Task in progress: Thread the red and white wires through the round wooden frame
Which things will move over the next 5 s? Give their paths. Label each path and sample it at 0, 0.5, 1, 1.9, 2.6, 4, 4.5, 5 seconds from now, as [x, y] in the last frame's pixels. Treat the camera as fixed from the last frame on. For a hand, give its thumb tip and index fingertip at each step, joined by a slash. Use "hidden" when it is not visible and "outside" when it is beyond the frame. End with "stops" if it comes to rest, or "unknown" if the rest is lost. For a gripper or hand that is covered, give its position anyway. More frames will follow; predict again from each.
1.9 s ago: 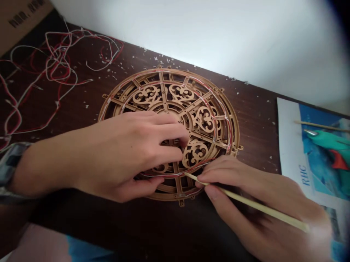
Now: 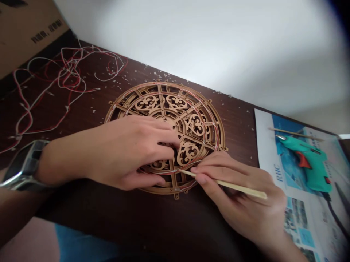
flat bamboo stick: [223, 183] [216, 181] [251, 173] [285, 152] [259, 135] stops
right hand: [196, 172]/[194, 178] [191, 172]/[188, 177] [217, 163]/[215, 159] [256, 137]/[246, 131] [228, 144]/[223, 141] [224, 146]/[219, 147] [214, 142]/[213, 139] [211, 139]/[210, 136]

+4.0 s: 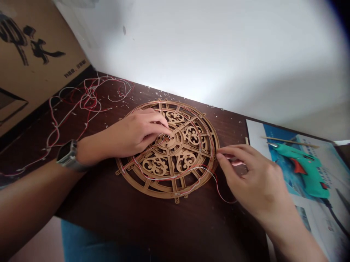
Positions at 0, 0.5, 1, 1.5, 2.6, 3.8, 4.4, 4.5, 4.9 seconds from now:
round carved wooden frame: [167, 146] [166, 146] [164, 144] [175, 138] [171, 146] stops
red and white wire pair: [191, 170] [191, 170] [191, 170] [196, 177] [196, 181] [195, 178] [197, 180] stops
left hand: [162, 133]/[173, 138] [160, 122]/[162, 120] [146, 111]/[145, 102] [167, 124]/[163, 74] [165, 131]/[159, 79] [163, 133]/[163, 85] [168, 151]/[166, 93] [168, 147]/[165, 95] [164, 137]/[162, 89]
right hand: [219, 154]/[216, 155] [211, 150]/[211, 148] [208, 148]/[208, 145] [239, 141]/[223, 136] [238, 144]/[218, 139] [237, 144]/[218, 141] [237, 141]/[220, 139] [237, 142]/[220, 139] [234, 143]/[219, 140]

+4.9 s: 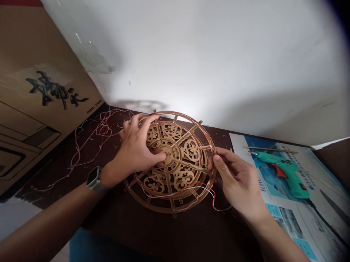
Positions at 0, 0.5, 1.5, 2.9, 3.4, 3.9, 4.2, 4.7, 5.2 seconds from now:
round carved wooden frame: [170, 159] [176, 157] [166, 157] stops
red and white wire pair: [190, 188] [204, 181] [179, 189] [190, 181] [190, 179] [188, 181] [178, 188] [173, 190] [172, 187]
left hand: [163, 153]/[159, 118] [156, 130]/[153, 119] [171, 189]/[169, 192] [170, 184]/[169, 191] [168, 185]/[169, 190] [167, 188]/[168, 194] [165, 188]/[167, 192] [164, 180]/[167, 192] [164, 174]/[169, 190]
right hand: [212, 154]/[206, 153] [224, 145]/[221, 142] [183, 186]/[177, 185] unknown

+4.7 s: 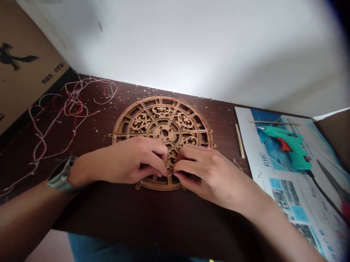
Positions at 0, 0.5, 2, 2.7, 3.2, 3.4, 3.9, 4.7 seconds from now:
left hand: [161, 168]/[165, 180] [160, 160]/[167, 178] [171, 168]/[165, 172] [169, 170]/[167, 171] [172, 172]/[170, 172] [170, 170]/[168, 171] [162, 173]/[160, 181] [158, 170]/[158, 181]
right hand: [176, 171]/[179, 178] [176, 163]/[177, 171] [173, 167]/[179, 173] [174, 167]/[183, 176] [174, 164]/[184, 174] [173, 166]/[185, 177] [173, 166]/[184, 174] [186, 170]/[182, 175]

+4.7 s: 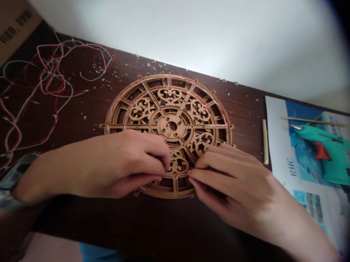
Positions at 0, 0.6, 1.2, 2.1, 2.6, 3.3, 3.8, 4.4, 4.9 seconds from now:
left hand: [159, 175]/[160, 189] [164, 168]/[162, 180] [169, 170]/[162, 177] [172, 170]/[163, 174] [171, 171]/[163, 177] [172, 170]/[165, 173] [174, 174]/[168, 173] [173, 174]/[173, 179] [167, 180]/[174, 187]
right hand: [195, 176]/[189, 181] [203, 175]/[199, 185] [198, 174]/[190, 178] [180, 170]/[181, 186] [179, 169]/[190, 176] [180, 167]/[199, 184] [180, 167]/[198, 185] [177, 167]/[193, 178] [178, 168]/[193, 176]

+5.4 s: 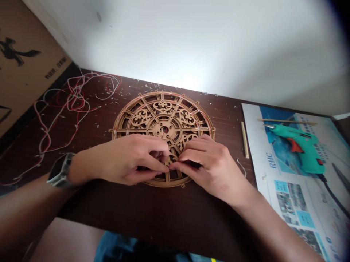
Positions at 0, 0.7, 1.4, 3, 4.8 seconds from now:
red and white wire pair: [169, 168] [176, 165] [176, 167] [187, 157] [184, 162]
left hand: [162, 170]/[163, 177] [162, 169]/[156, 175] [172, 164]/[167, 167] [169, 163]/[172, 173] [112, 88]/[120, 72]
right hand: [171, 161]/[182, 168] [185, 154]/[193, 163] [182, 159]/[192, 165] outside/[347, 158] unknown

